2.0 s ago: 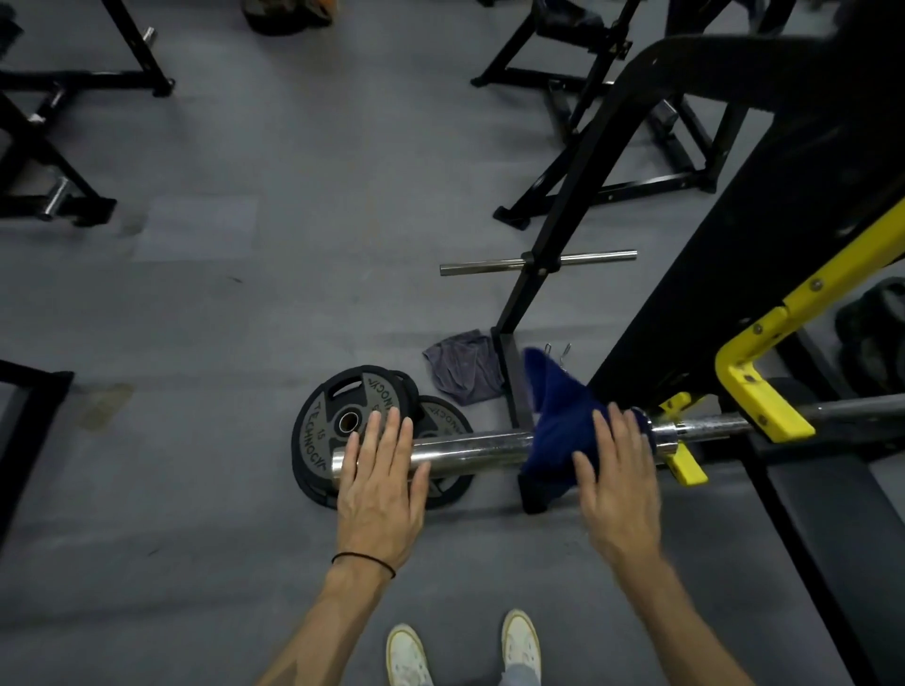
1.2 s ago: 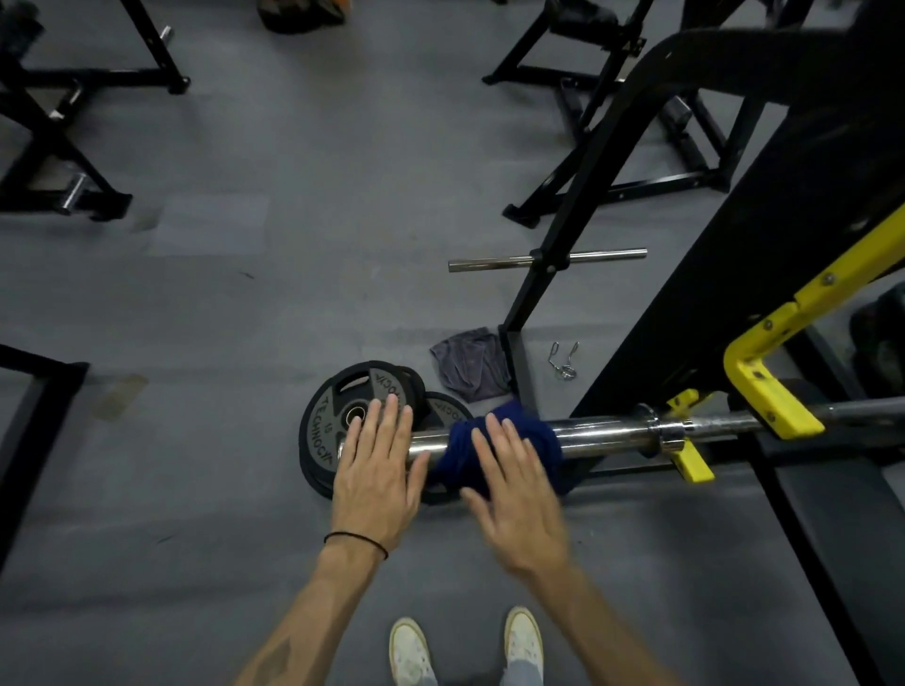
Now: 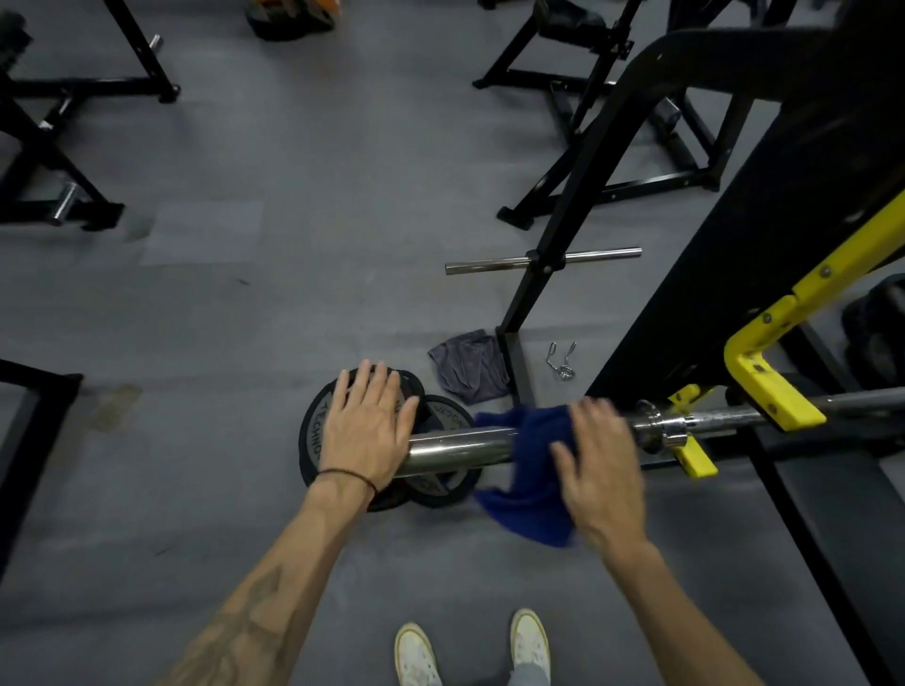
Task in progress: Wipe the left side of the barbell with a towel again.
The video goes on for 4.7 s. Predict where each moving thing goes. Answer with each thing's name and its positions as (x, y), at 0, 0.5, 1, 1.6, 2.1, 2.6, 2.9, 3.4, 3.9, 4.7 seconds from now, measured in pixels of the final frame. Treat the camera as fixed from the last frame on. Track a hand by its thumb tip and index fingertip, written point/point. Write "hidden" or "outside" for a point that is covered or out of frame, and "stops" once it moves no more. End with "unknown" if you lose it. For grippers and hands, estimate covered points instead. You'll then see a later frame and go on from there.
dark blue towel: (544, 468) (561, 462) (571, 468) (616, 443) (599, 442) (588, 442) (580, 462) (555, 451) (523, 451) (492, 437)
left hand: (413, 396)/(390, 373) (413, 449)/(399, 410) (414, 448)/(402, 409) (404, 447)/(389, 405) (401, 451)/(387, 407) (401, 454)/(387, 409) (401, 453)/(388, 408) (394, 446)/(379, 401) (394, 443)/(375, 402) (395, 429)/(381, 397)
right hand: (560, 438)/(579, 404) (572, 446)/(586, 407) (584, 443)/(606, 409) (576, 436)/(609, 411) (551, 436)/(588, 410) (498, 444)/(535, 407) (585, 434)/(606, 402) (548, 438)/(564, 406) (539, 448)/(551, 408) (434, 487)/(454, 431)

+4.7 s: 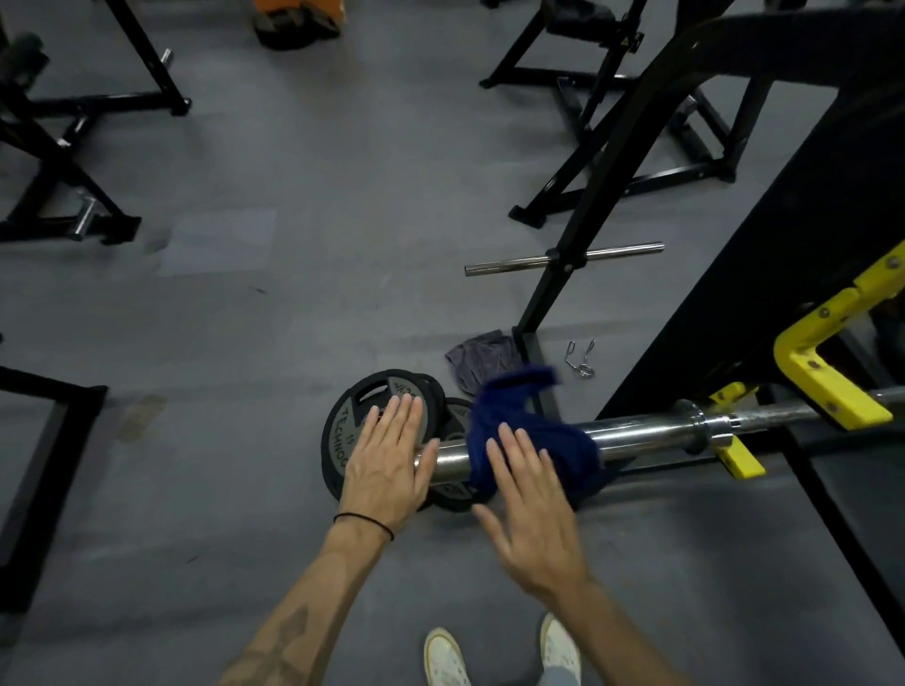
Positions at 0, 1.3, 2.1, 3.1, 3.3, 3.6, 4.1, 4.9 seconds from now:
dark blue towel: (533, 441) (534, 461) (551, 446) (630, 438) (454, 467) (530, 453) (460, 455) (404, 468)
left hand: (434, 436)/(416, 403) (394, 460)/(377, 420) (378, 464)/(360, 421) (365, 442)/(377, 451) (365, 466)/(374, 459) (376, 468)/(382, 444) (379, 470)/(379, 436) (357, 417)/(358, 409)
right hand: (477, 494)/(494, 436) (548, 463)/(558, 420) (562, 459)/(567, 418) (543, 449)/(576, 418) (382, 494)/(408, 437) (539, 465)/(545, 420) (388, 498)/(407, 443) (409, 493)/(411, 439)

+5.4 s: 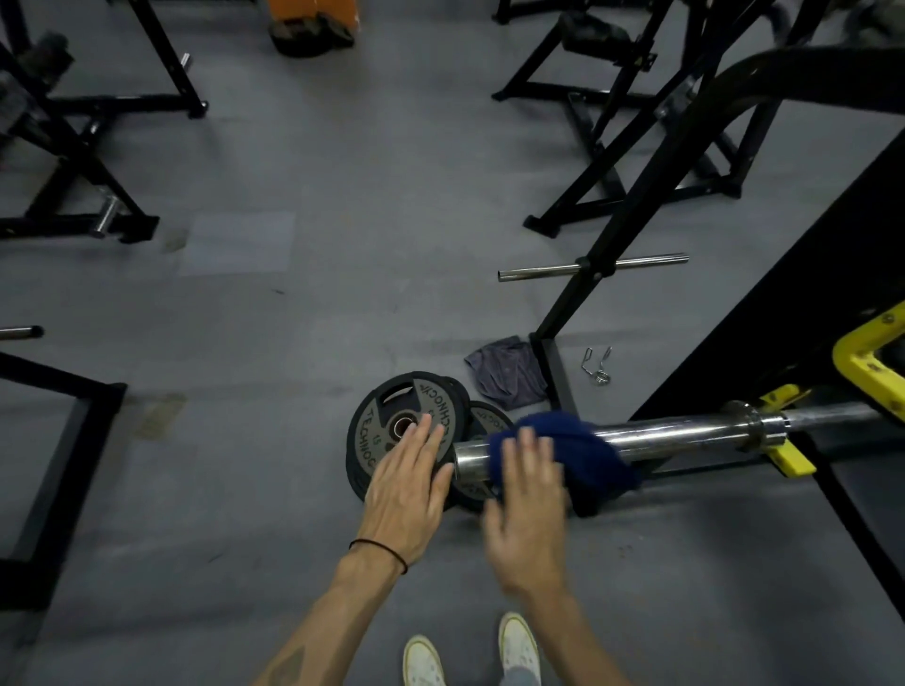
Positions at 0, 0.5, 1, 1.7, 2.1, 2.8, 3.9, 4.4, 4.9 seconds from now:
dark blue towel: (563, 458) (621, 450) (498, 470) (481, 472) (671, 431) (583, 459) (525, 468) (500, 464) (775, 191)
left hand: (447, 463)/(438, 424) (466, 470)/(454, 430) (462, 462)/(451, 436) (429, 435)/(409, 407) (437, 456)/(413, 415) (449, 466)/(426, 420) (436, 458)/(415, 409) (450, 405)/(430, 355) (712, 159)/(623, 118)
right hand: (491, 497)/(515, 437) (636, 474)/(647, 435) (499, 509)/(503, 455) (463, 501)/(472, 444) (683, 444)/(698, 416) (475, 482)/(497, 430) (453, 491)/(458, 436) (501, 445)/(509, 395) (800, 201)/(820, 111)

